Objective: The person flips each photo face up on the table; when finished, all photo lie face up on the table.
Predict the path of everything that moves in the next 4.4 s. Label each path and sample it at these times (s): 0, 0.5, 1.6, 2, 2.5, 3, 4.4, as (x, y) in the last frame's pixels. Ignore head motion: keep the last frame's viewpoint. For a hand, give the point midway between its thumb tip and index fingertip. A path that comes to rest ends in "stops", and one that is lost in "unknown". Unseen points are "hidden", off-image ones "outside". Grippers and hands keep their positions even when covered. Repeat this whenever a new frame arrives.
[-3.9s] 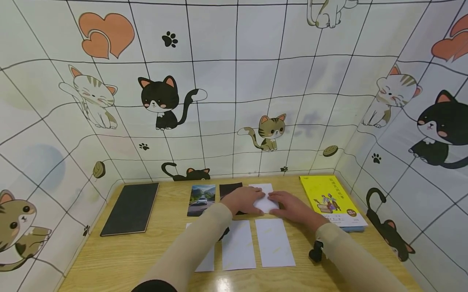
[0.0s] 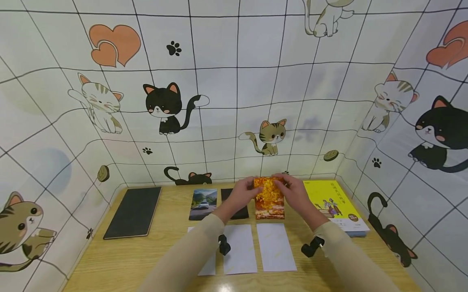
left hand: (267, 186) (265, 194) (260, 191) (259, 189) (257, 190) (257, 191) (256, 196)
right hand: (276, 179) (277, 175) (280, 182) (281, 185) (280, 188) (279, 189) (278, 195)

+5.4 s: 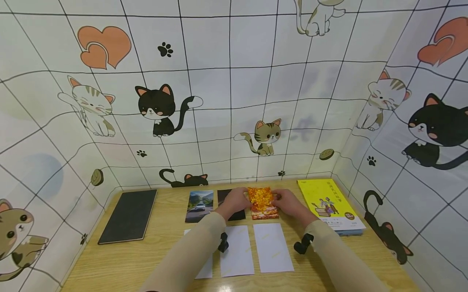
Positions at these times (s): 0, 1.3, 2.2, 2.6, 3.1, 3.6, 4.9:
left hand: (253, 199) (254, 199) (235, 212) (216, 225) (194, 240) (191, 255) (197, 263)
right hand: (274, 198) (274, 198) (265, 205) (244, 219) (214, 243) (198, 263) (197, 265)

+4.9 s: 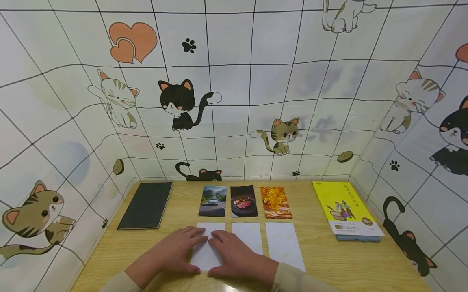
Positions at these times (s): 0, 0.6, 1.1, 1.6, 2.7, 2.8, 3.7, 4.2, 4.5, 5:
orange autumn leaves photo with white back: (205, 249) (205, 249) (205, 249) (205, 249) (204, 242) (204, 239) (204, 238) (201, 233) stops
left hand: (209, 255) (209, 258) (209, 257) (208, 256) (206, 259) (207, 260) (206, 258) (207, 249) (208, 239) (207, 230)
right hand: (210, 258) (210, 258) (209, 257) (210, 257) (208, 259) (208, 258) (211, 259) (211, 249) (211, 240) (211, 232)

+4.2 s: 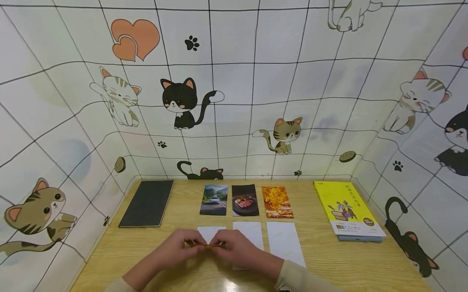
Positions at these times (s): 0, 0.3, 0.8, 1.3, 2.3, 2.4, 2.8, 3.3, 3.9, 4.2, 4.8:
orange autumn leaves photo with white back: (208, 237) (208, 239) (208, 234) (205, 247) stops
left hand: (208, 249) (209, 238) (209, 229) (208, 224) (201, 227) stops
right hand: (213, 249) (213, 240) (213, 232) (213, 227) (221, 222) stops

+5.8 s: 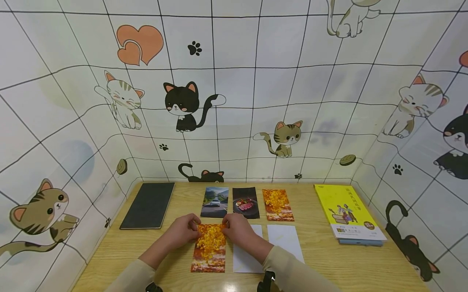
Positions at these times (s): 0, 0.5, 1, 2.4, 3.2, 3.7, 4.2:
left hand: (204, 230) (203, 227) (233, 244) (252, 259) stops
right hand: (224, 228) (226, 226) (241, 242) (253, 258) stops

